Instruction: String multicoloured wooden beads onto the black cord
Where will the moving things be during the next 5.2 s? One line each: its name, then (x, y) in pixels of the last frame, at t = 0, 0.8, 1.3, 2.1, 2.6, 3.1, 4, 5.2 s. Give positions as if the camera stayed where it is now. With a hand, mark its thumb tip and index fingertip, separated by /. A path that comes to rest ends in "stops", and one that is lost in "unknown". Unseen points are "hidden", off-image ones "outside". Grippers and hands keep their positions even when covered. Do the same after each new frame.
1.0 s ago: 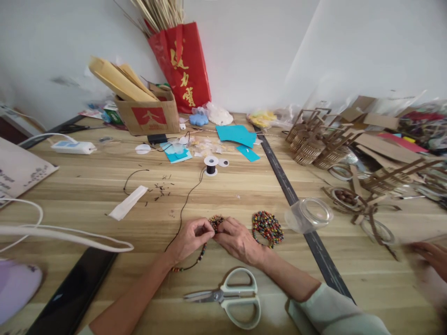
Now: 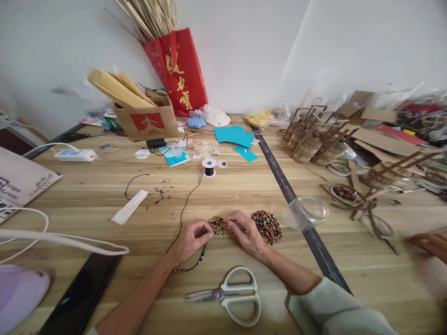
right hand: (229, 223)/(224, 225) (231, 225)/(227, 228) (228, 228)/(225, 231) (221, 236)/(219, 238) stops

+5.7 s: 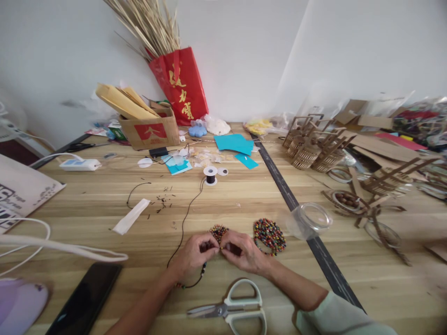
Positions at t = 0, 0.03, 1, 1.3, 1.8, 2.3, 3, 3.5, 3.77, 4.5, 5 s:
black cord strung with beads: (194, 284) (194, 284) (194, 284) (195, 280) (195, 279) (195, 279) (195, 279) (194, 279) (193, 277) (193, 277) (197, 267)

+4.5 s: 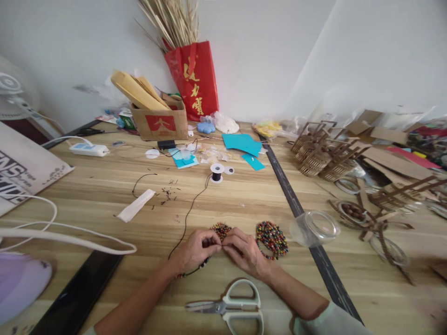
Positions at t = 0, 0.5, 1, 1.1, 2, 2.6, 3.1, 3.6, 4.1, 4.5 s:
black cord strung with beads: (194, 271) (199, 261) (200, 259) (200, 259) (198, 257) (197, 262) (197, 262) (202, 255) (205, 254) (203, 261)
left hand: (219, 248)/(219, 251) (219, 248)/(219, 249) (220, 247)/(219, 251) (221, 247)/(219, 250) (218, 246)/(219, 246) (220, 244)/(222, 248) (210, 247)/(212, 250) (203, 254)/(205, 259) (200, 253)/(200, 258) (219, 248)/(227, 242)

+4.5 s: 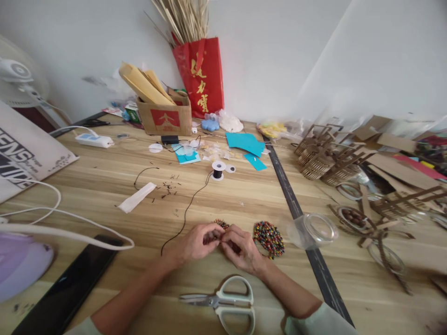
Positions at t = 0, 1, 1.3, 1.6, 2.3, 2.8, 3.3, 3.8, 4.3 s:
left hand: (216, 243)/(224, 238) (220, 245)/(217, 245) (223, 245)/(217, 245) (223, 243)/(217, 245) stops
right hand: (223, 244)/(222, 248) (226, 237)/(225, 242) (222, 242)/(222, 246) (222, 242)/(221, 245) (225, 238)/(218, 237) (223, 239)/(222, 241) stops

